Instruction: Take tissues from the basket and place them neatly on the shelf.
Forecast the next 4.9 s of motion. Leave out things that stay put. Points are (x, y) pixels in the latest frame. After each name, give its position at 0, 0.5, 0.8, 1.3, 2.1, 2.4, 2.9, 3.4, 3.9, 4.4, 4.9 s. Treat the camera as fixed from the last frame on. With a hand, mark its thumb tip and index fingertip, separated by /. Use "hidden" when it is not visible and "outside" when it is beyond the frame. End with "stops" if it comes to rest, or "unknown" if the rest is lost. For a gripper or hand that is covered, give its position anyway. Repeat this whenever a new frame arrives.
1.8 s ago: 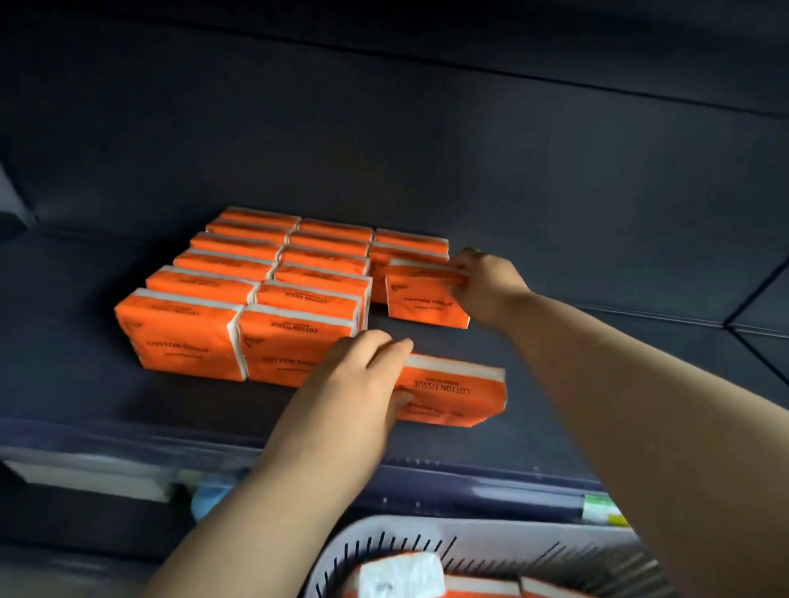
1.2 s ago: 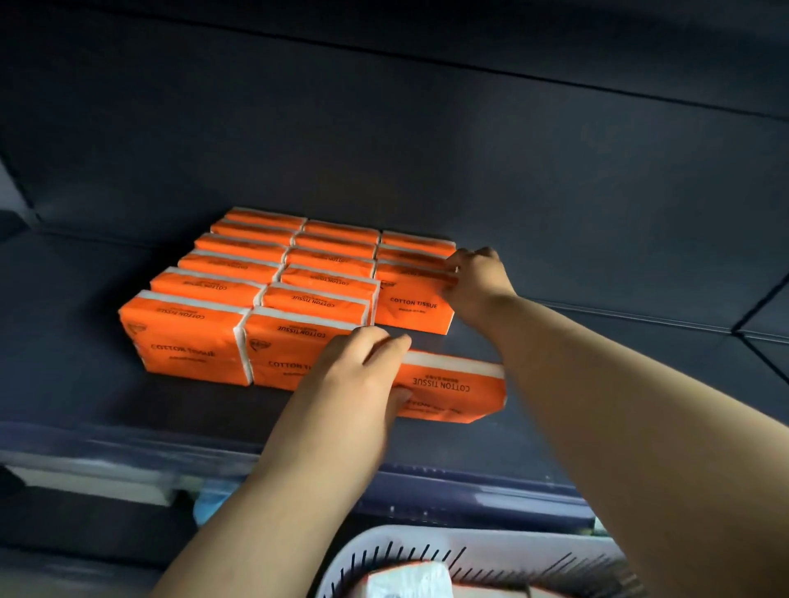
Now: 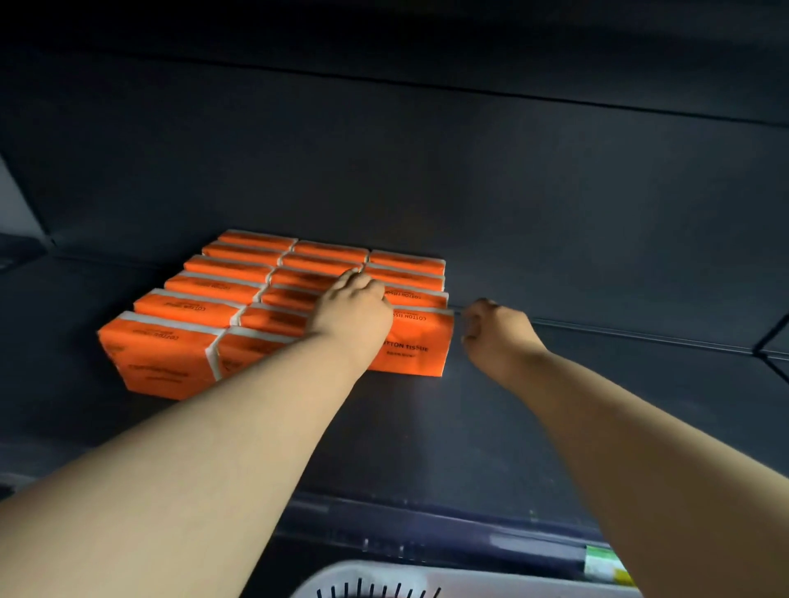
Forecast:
orange tissue pack: (408, 340) (406, 340) (410, 341) (394, 326) stops
left hand: (377, 305)/(380, 282) (370, 298)/(375, 282) (381, 309)/(389, 269) (452, 480)/(465, 396) outside outside outside outside outside outside outside
right hand: (472, 332)/(462, 314) (454, 328)/(447, 307) (461, 331)/(451, 306) (498, 441)/(461, 366) outside outside outside outside outside outside outside

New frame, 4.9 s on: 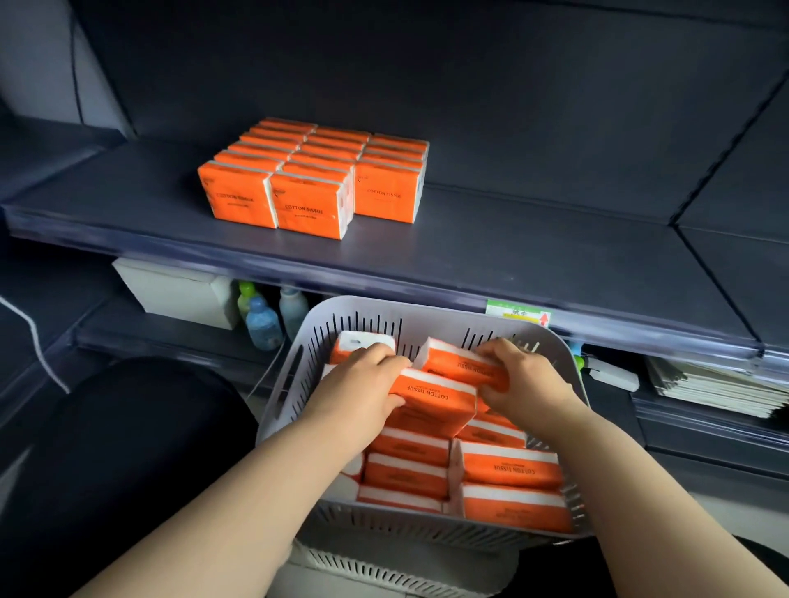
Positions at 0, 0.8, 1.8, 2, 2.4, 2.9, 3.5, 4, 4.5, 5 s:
orange tissue pack: (464, 369) (436, 222) (372, 195) (372, 195) (377, 182) stops
orange tissue pack: (430, 402) (412, 273) (378, 237) (378, 236) (391, 221) (388, 225) (383, 216) (367, 212) stops
left hand: (408, 389)/(414, 346) (382, 261)/(391, 224) (345, 212)/(354, 184) (341, 210)/(352, 184) (354, 220)/(360, 189) (345, 232)/(355, 197) (353, 198)/(369, 155) (352, 333)/(367, 281) (403, 402)/(421, 364) (471, 480)/(475, 444)
right hand: (481, 386)/(472, 351) (465, 237)/(467, 205) (394, 193)/(396, 171) (396, 192)/(398, 171) (404, 179)/(403, 167) (413, 183)/(403, 174) (415, 197)/(408, 184) (420, 295)/(415, 277) (495, 426)/(489, 407) (506, 453)/(496, 423)

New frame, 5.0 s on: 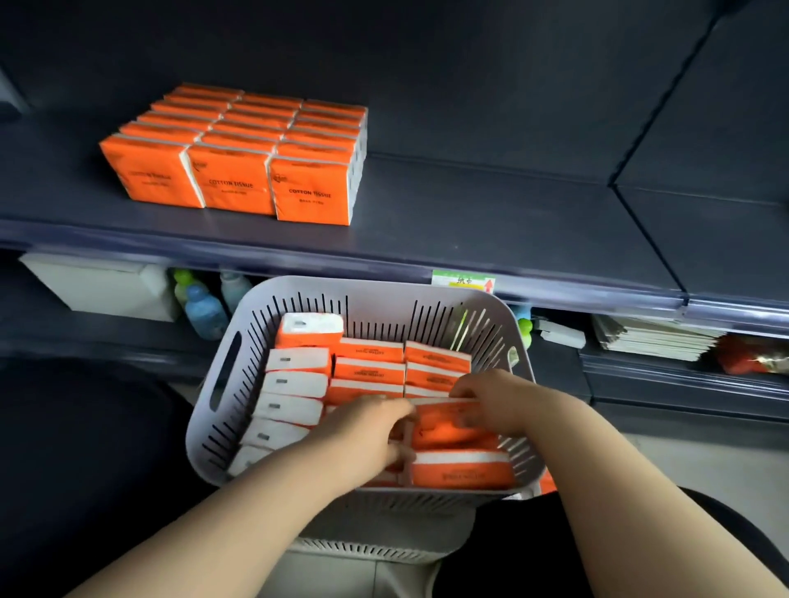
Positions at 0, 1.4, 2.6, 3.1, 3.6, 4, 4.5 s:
orange tissue pack: (451, 424) (444, 377) (414, 129) (393, 131) (397, 116) stops
orange tissue pack: (460, 470) (439, 427) (407, 184) (409, 164) (417, 145) (420, 118) (401, 153)
left hand: (419, 450)/(423, 415) (408, 410)/(426, 380) (368, 181)/(378, 147) (364, 172)/(376, 136) (379, 132)/(393, 94) (393, 96)/(405, 79) (375, 114)/(387, 98)
right hand: (455, 419)/(446, 391) (460, 385)/(453, 371) (440, 133)/(436, 108) (417, 127)/(414, 111) (432, 122)/(434, 102) (460, 122)/(454, 105) (428, 142)/(424, 136)

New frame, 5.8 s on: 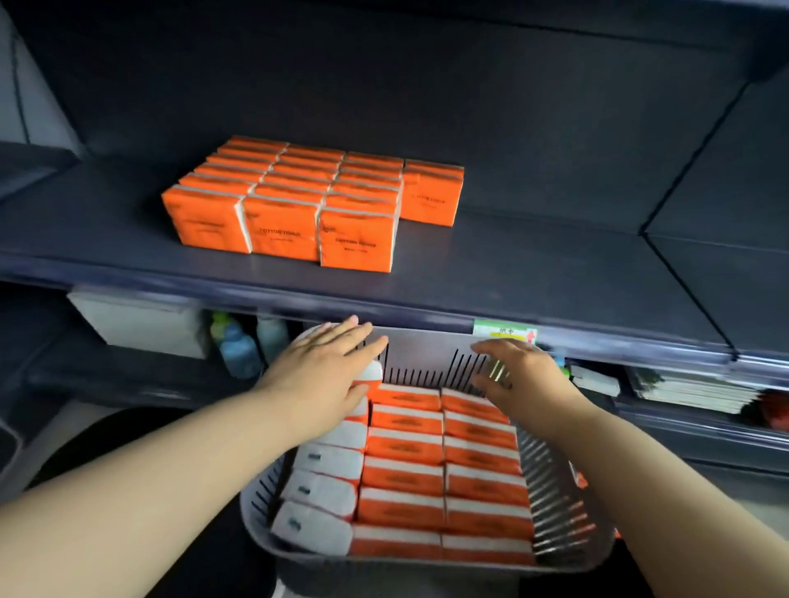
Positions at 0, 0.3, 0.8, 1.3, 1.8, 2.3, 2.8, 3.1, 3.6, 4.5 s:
orange tissue pack: (370, 374) (352, 373) (350, 371) (361, 374) (412, 388) (425, 378) (438, 380) (434, 379) (431, 375) (461, 291)
orange tissue pack: (356, 408) (356, 408) (356, 408) (345, 401) (350, 399) (365, 395) (408, 406) (397, 404) (417, 412) (435, 326)
left hand: (377, 370)/(391, 318) (328, 380)/(345, 353) (329, 399)/(335, 383) (309, 401)/(319, 393) (320, 382)/(324, 371) (332, 379)/(345, 360) (412, 402)/(436, 366) (384, 399)/(412, 363) (395, 405)/(403, 373) (410, 322)/(407, 282)
right hand: (469, 373)/(465, 340) (464, 404)/(461, 376) (362, 376)/(351, 349) (387, 381)/(380, 354) (437, 396)/(430, 365) (454, 378)/(445, 356) (457, 384)/(454, 363) (453, 383)/(451, 361) (438, 387)/(448, 367) (485, 311)/(477, 292)

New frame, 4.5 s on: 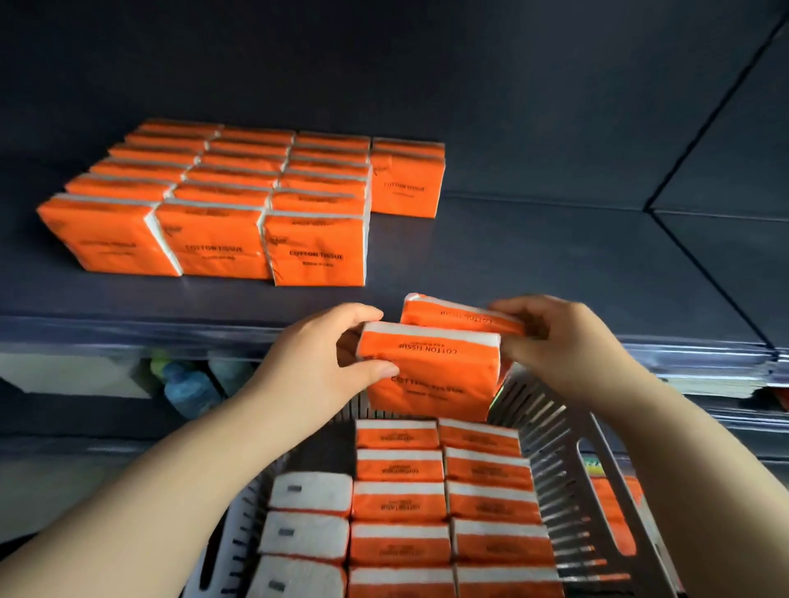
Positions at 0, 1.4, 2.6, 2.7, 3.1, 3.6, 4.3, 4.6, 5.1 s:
orange tissue pack: (461, 321) (409, 190) hidden hidden (412, 179) stops
orange tissue pack: (430, 371) (414, 227) (433, 194) (430, 198) (415, 217) stops
orange tissue pack: (311, 492) (311, 492) (311, 492) (311, 492) (311, 492) (311, 492) (311, 492) (311, 492) (327, 484)
left hand: (396, 369)/(388, 312) (384, 235)/(366, 183) (416, 181)/(400, 148) (415, 184)/(402, 152) (395, 195)/(382, 154) (395, 185)/(389, 148) (377, 415)/(392, 335) (318, 488)/(343, 425) (285, 482)/(306, 443)
right hand: (491, 340)/(480, 315) (443, 179)/(443, 171) (484, 195)/(475, 196) (481, 198)/(468, 199) (463, 207)/(449, 196) (461, 210)/(452, 193) (448, 399)/(436, 335) (449, 479)/(434, 429) (398, 489)/(382, 450)

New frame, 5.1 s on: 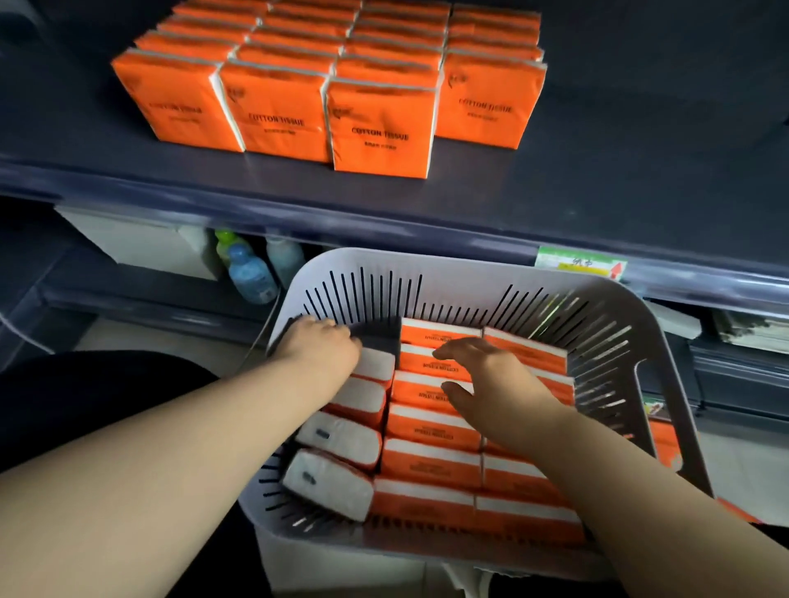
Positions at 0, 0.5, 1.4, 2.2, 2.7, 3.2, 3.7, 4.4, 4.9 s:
orange tissue pack: (370, 366) (385, 359) (441, 340) (486, 340) (479, 342) (471, 344) (483, 315) (546, 158) (509, 87)
orange tissue pack: (357, 398) (357, 398) (361, 405) (443, 382) (432, 398) (441, 407) (451, 352) (483, 221) (452, 160)
left hand: (333, 357)/(353, 329) (351, 338)/(380, 314) (322, 386)/(350, 366) (431, 371)/(471, 325) (407, 384)/(414, 342) (412, 398)/(419, 362) (406, 330)/(439, 319) (423, 221)/(440, 154) (402, 178)/(407, 113)
right hand: (439, 376)/(426, 341) (387, 373)/(390, 319) (464, 353)/(468, 308) (501, 347)/(508, 329) (504, 355)/(503, 325) (500, 357)/(493, 328) (510, 329)/(501, 300) (584, 211)/(592, 144) (566, 88)/(561, 51)

